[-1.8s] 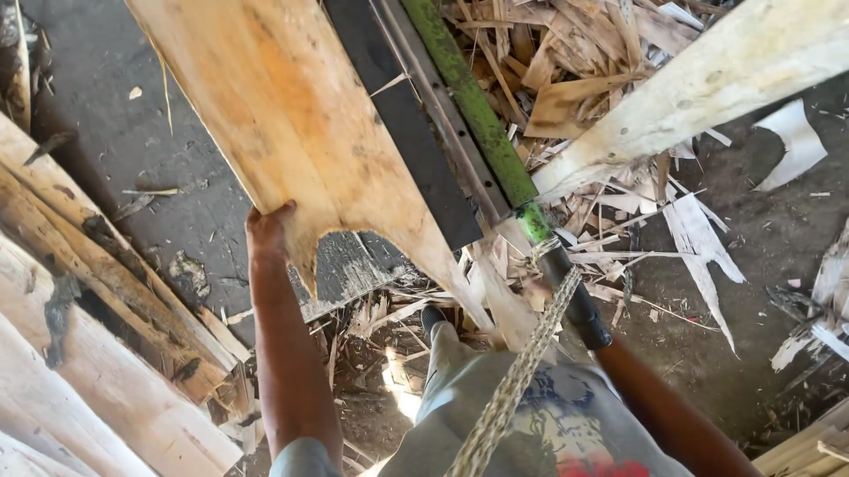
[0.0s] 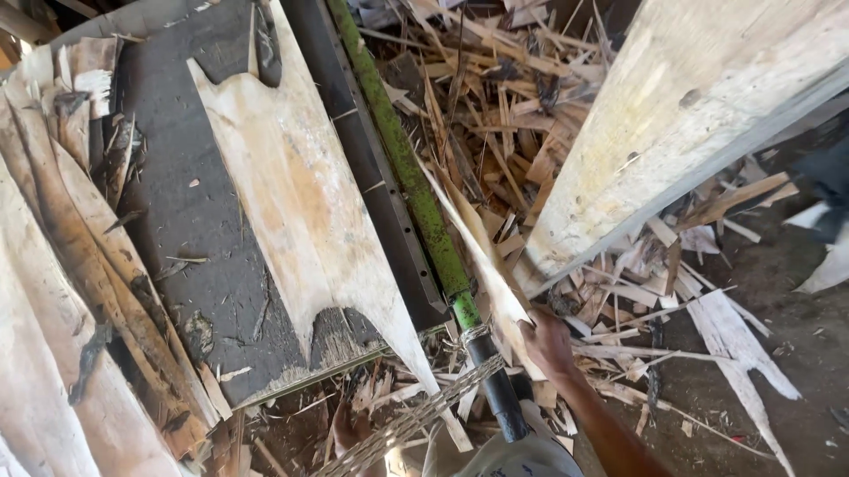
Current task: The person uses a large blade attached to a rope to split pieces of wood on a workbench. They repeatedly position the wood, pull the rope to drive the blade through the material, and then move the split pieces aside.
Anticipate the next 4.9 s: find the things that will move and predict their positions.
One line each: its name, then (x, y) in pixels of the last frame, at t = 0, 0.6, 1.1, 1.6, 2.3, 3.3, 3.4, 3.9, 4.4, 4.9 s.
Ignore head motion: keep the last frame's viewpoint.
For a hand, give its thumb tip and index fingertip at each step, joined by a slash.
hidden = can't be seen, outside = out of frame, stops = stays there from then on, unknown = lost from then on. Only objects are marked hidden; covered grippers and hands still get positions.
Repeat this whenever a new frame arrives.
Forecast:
large forked wood veneer sheet: (295, 199) (295, 199) (295, 199) (295, 199) (342, 219) (269, 268) (280, 272) (294, 269) (282, 265) (261, 272)
green lever blade with rope-tied handle: (395, 166) (395, 166) (395, 166) (395, 166) (395, 166) (385, 168) (389, 175) (389, 179) (378, 171) (369, 150)
tan veneer offcut with thin spike: (488, 272) (471, 278) outside outside (21, 445) stops
right hand: (524, 322)/(527, 317) (583, 307)/(595, 309) (219, 315)/(226, 282) (486, 275)/(486, 263) (493, 388)/(493, 372) (471, 376)/(495, 318) (471, 377)/(492, 316) (489, 376)/(493, 332) (477, 361)/(486, 335) (478, 375)/(474, 350)

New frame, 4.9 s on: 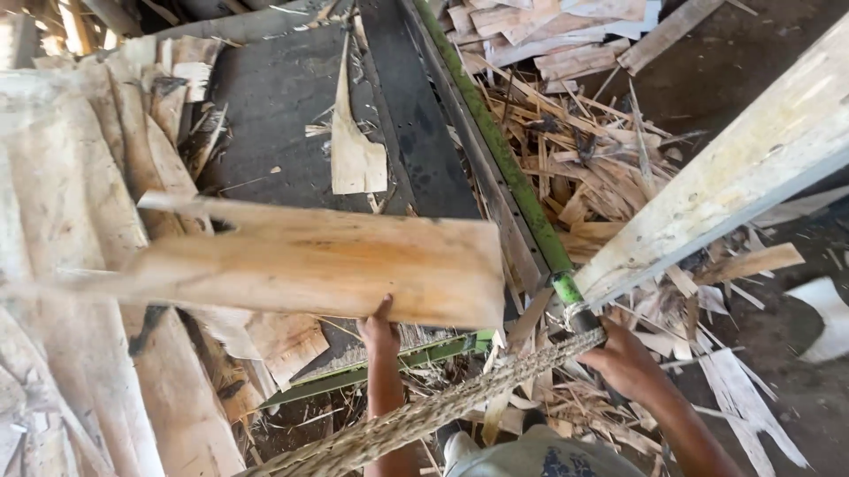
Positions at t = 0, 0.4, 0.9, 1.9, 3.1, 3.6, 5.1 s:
large forked wood veneer sheet: (332, 268) (374, 259) (373, 290) (328, 277) (100, 395) (337, 205) (425, 170)
green lever blade with rope-tied handle: (497, 152) (492, 172) (489, 178) (505, 186) (507, 169) (507, 169) (499, 174)
left hand: (383, 296)/(377, 300) (348, 314)/(335, 311) (321, 317)/(300, 301) (316, 396)/(273, 425) outside/(160, 476) (339, 363)/(324, 347) (412, 277)/(394, 255)
right hand: (574, 361)/(570, 338) (570, 379)/(563, 362) (573, 383)/(571, 353) (573, 370)/(588, 357) (232, 320)/(262, 313) (426, 236)/(443, 230) (583, 360)/(590, 317)

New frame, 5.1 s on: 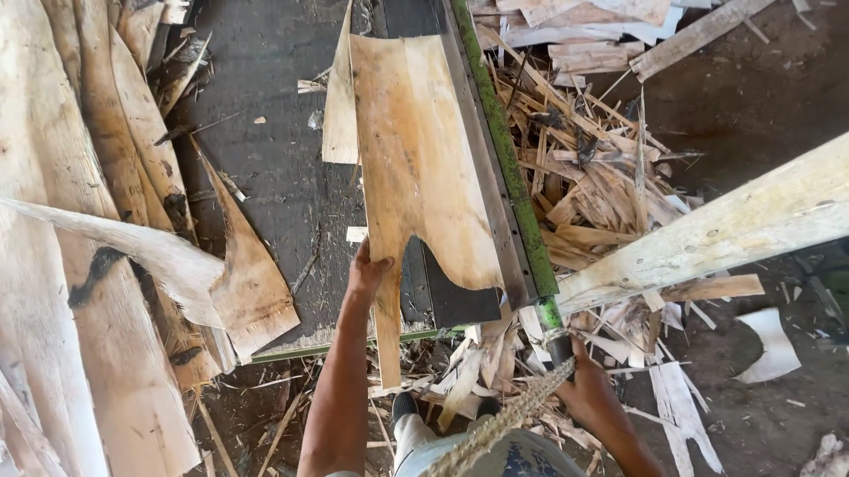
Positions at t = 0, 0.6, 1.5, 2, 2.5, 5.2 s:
large forked wood veneer sheet: (422, 152) (433, 141) (282, 161) (303, 235) (308, 247) (170, 380)
green lever blade with rope-tied handle: (504, 166) (500, 165) (515, 164) (510, 179) (521, 172) hidden
left hand: (391, 260)/(375, 232) (402, 252)/(386, 226) (377, 227)/(365, 225) (349, 267)/(350, 268) (371, 274)/(367, 276) outside
right hand: (556, 377)/(571, 333) (532, 368)/(541, 341) (549, 370)/(568, 345) (557, 378)/(565, 346) (579, 372)/(588, 337) unknown

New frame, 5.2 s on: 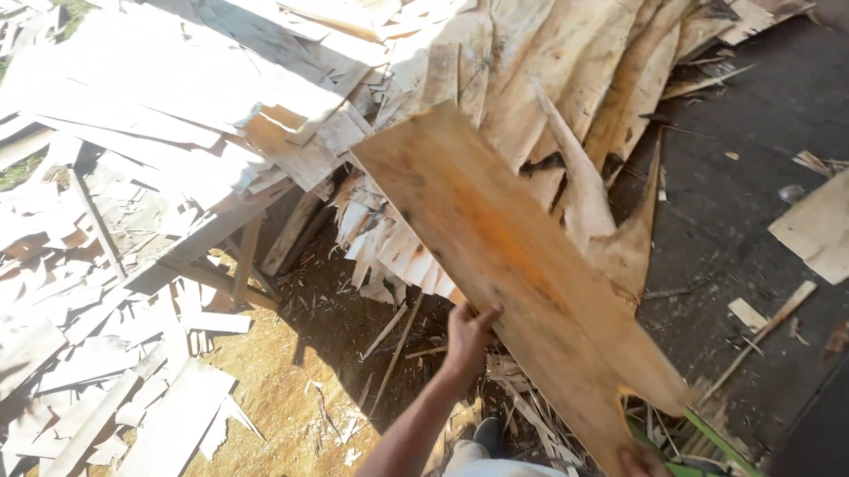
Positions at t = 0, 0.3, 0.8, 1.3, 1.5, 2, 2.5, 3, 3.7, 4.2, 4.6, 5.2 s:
large forked wood veneer sheet: (511, 272) (301, 153) (294, 160) (294, 160) (308, 146) (335, 148) (178, 105) (178, 105) hidden hidden hidden hidden
tan veneer offcut with thin spike: (630, 252) (630, 252) (630, 252) (630, 252) (630, 252) (630, 252) (630, 252) (630, 252) (630, 252) (648, 246) (653, 257) (706, 361)
pale tapered veneer offcut: (586, 199) (586, 199) (586, 199) (586, 199) (586, 199) (586, 199) (586, 199) (586, 199) (586, 199) (610, 207) (627, 235) (647, 280)
left hand: (493, 299)/(490, 294) (316, 225)/(307, 225) (432, 373)/(430, 369) (334, 293)/(315, 299) (322, 240)/(308, 244) (330, 241)/(332, 239) (197, 175)/(175, 182) (383, 223)/(383, 214) (473, 216)/(468, 212) (468, 227)/(471, 213) (544, 280)/(549, 272) (623, 315)/(624, 312)

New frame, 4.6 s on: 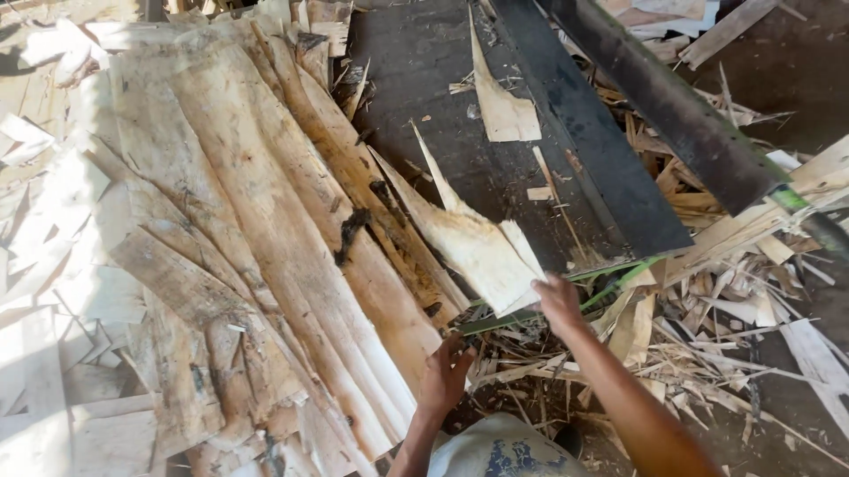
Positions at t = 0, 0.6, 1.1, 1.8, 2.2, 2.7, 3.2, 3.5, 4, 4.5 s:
green lever blade with rope-tied handle: (663, 99) (663, 99) (663, 99) (697, 115) (696, 106) (647, 136) (674, 127) (677, 127) (662, 142) (655, 146)
tan veneer offcut with thin spike: (497, 245) (608, 268) (662, 241) (626, 200) (616, 191) (626, 178) (670, 163) (658, 177) (652, 177) (626, 187)
pale tapered veneer offcut: (451, 238) (490, 244) (434, 256) stops
left hand: (466, 349)/(454, 334) (524, 295)/(517, 290) (599, 296)/(586, 292) (567, 210)/(560, 216) (560, 204)/(551, 208) (568, 193)/(565, 196) (648, 216)/(632, 195) (623, 219)/(588, 197) (612, 214)/(591, 198) (600, 225)/(581, 227)
right hand: (533, 284)/(538, 272) (616, 315)/(621, 299) (646, 291)/(636, 283) (804, 252)/(783, 230) (799, 247)/(790, 225) (734, 295)/(732, 270) (767, 276)/(761, 250) (770, 277)/(763, 247) (757, 280)/(752, 250) (744, 291)/(737, 266)

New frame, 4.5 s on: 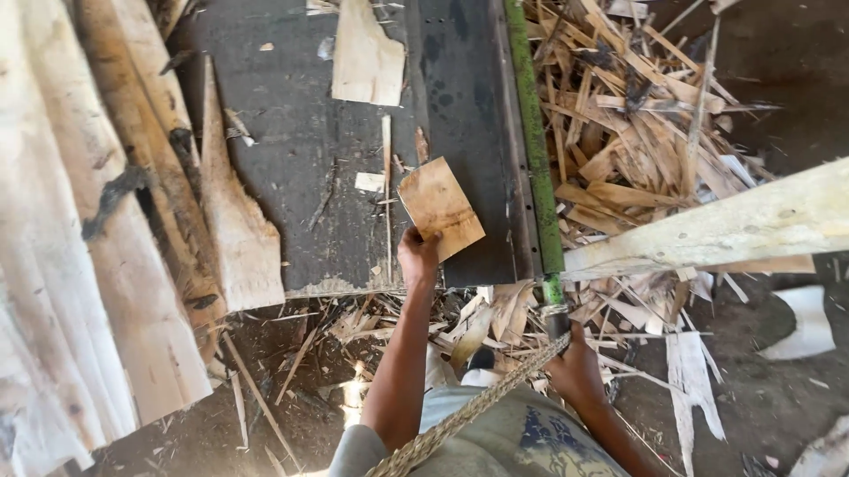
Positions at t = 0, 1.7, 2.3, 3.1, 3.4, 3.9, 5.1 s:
green lever blade with rope-tied handle: (531, 146) hidden (561, 94) (553, 128) (539, 125) (546, 126) (533, 143)
pale tapered veneer offcut: (239, 232) (284, 214) (315, 216) (403, 222) (436, 190) (465, 179) (476, 191)
left hand: (438, 234)/(422, 229) (301, 292)/(298, 291) (328, 301)/(332, 296) (343, 271)/(343, 255) (383, 209)/(382, 197) (414, 179)/(412, 162) (472, 234)/(468, 230)

